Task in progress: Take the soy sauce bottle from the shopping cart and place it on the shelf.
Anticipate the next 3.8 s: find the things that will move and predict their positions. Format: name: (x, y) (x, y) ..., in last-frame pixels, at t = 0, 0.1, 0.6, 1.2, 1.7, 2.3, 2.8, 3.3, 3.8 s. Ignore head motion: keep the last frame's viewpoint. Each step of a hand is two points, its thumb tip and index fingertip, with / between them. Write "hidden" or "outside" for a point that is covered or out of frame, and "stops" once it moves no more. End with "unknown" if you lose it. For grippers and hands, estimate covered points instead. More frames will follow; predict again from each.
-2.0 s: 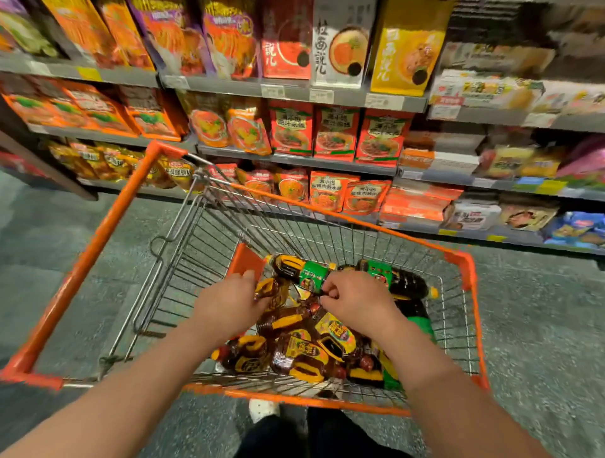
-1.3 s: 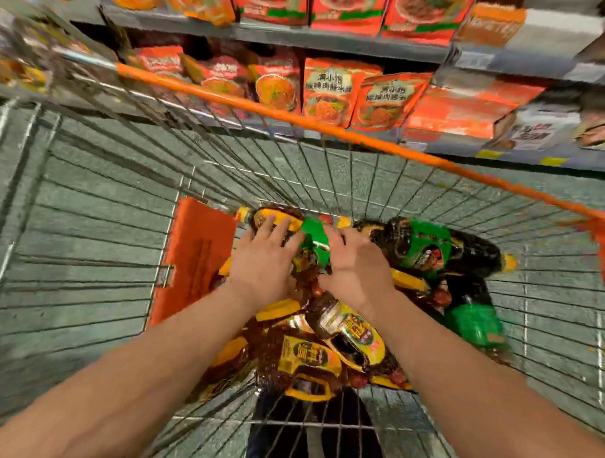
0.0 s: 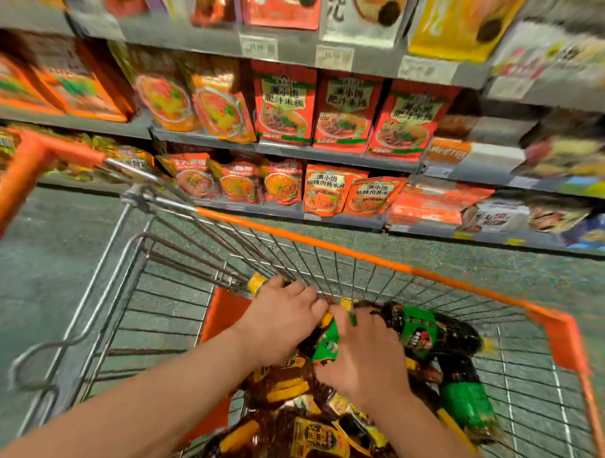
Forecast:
dark soy sauce bottle with green label and yellow cap: (324, 338) (331, 353) hidden hidden hidden hidden hidden hidden hidden
left hand: (288, 340)/(309, 312) (292, 355)/(322, 319) unknown
right hand: (311, 358)/(330, 302) (320, 379)/(339, 310) unknown

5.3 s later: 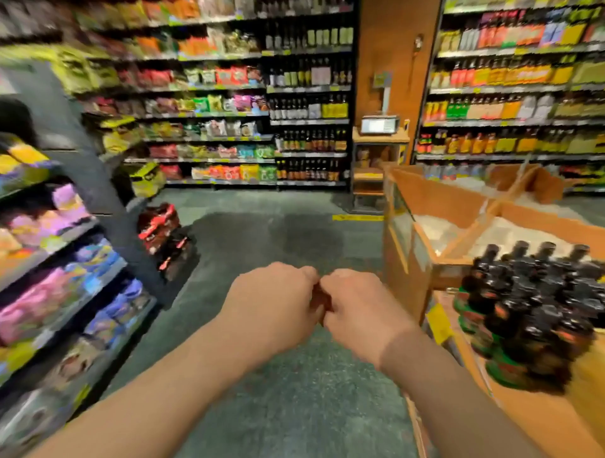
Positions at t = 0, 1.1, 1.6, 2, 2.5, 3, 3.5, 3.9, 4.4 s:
left hand: (312, 295)/(294, 291) outside outside outside outside outside outside outside outside
right hand: (312, 301)/(310, 301) outside outside outside outside outside outside outside outside

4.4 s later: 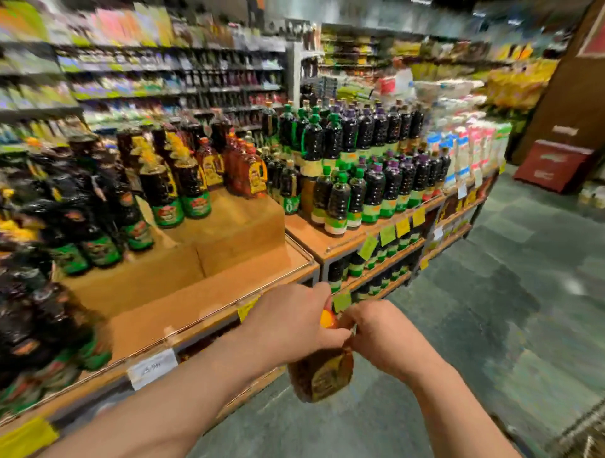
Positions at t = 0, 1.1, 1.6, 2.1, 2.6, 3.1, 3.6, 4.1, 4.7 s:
amber cooking wine jug with yellow label: (321, 364) (237, 176) (221, 176) (220, 183) (218, 173) stops
left hand: (351, 324)/(323, 303) (249, 137)/(233, 135) (225, 145)/(215, 141) (221, 146)/(218, 148) (248, 149)/(248, 144) (333, 176)/(339, 179) (538, 351)/(546, 348) outside outside
right hand: (346, 330)/(339, 324) (254, 146)/(251, 148) (229, 145)/(230, 145) (231, 149)/(228, 152) (255, 142)/(255, 147) (333, 189)/(335, 186) (513, 352)/(520, 362) outside outside

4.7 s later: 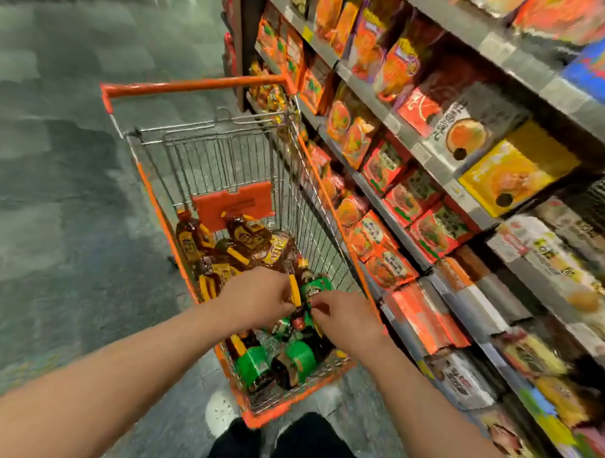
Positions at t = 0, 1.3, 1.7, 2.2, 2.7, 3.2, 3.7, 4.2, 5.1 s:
amber cooking wine jug with yellow label: (294, 289) (281, 275) (270, 266) outside hidden hidden hidden hidden hidden
left hand: (296, 298)/(287, 293) (291, 303)/(268, 288) (274, 270)/(255, 273) outside unknown
right hand: (313, 304)/(309, 299) (293, 277)/(287, 278) (283, 260)/(274, 259) (132, 452)/outside unknown

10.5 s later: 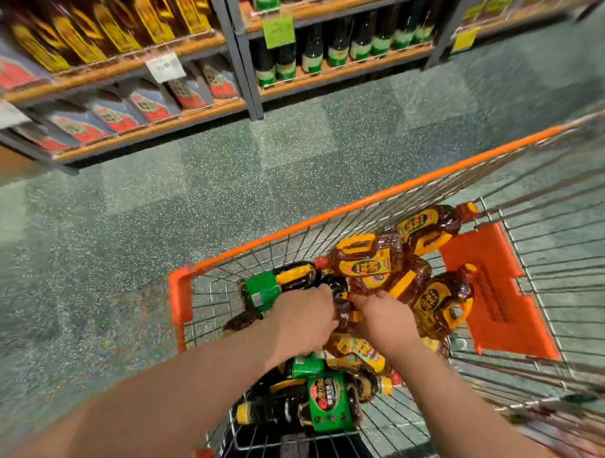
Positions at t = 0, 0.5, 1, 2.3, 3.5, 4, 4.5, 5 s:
amber cooking wine jug with yellow label: (347, 312) (272, 367) hidden hidden outside outside outside outside
left hand: (336, 316)/(318, 299) (237, 386)/(209, 325) unknown
right hand: (355, 324)/(353, 302) (298, 366)/(300, 340) unknown

